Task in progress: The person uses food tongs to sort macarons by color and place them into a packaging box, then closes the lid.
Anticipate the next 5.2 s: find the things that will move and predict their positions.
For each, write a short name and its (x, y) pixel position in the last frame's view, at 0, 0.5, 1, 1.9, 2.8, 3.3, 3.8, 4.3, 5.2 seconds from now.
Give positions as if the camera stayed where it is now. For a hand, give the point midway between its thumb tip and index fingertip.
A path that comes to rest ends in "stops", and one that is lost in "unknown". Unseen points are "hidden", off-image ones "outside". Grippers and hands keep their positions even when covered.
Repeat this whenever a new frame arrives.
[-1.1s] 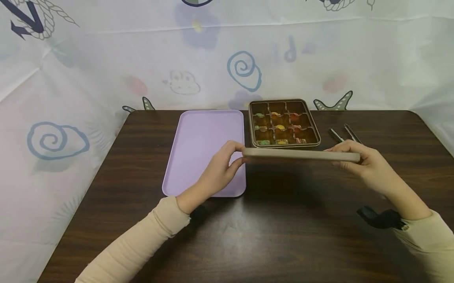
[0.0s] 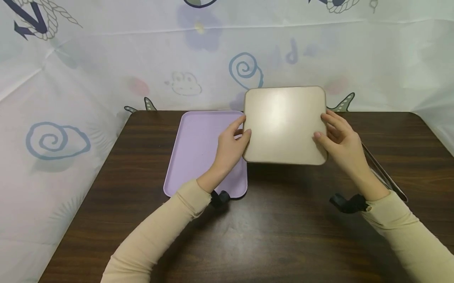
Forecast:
gold metal box lid: (285, 126) (286, 126) (288, 117) (284, 121) stops
left hand: (242, 123) (260, 146) (263, 132) (265, 132) (257, 123) stops
right hand: (312, 124) (302, 140) (304, 131) (298, 132) (298, 127) (298, 121) (297, 120) stops

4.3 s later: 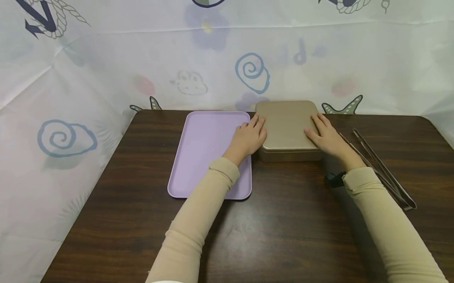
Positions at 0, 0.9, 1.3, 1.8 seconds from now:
right hand: (302, 121) (302, 121) (303, 121) (319, 115)

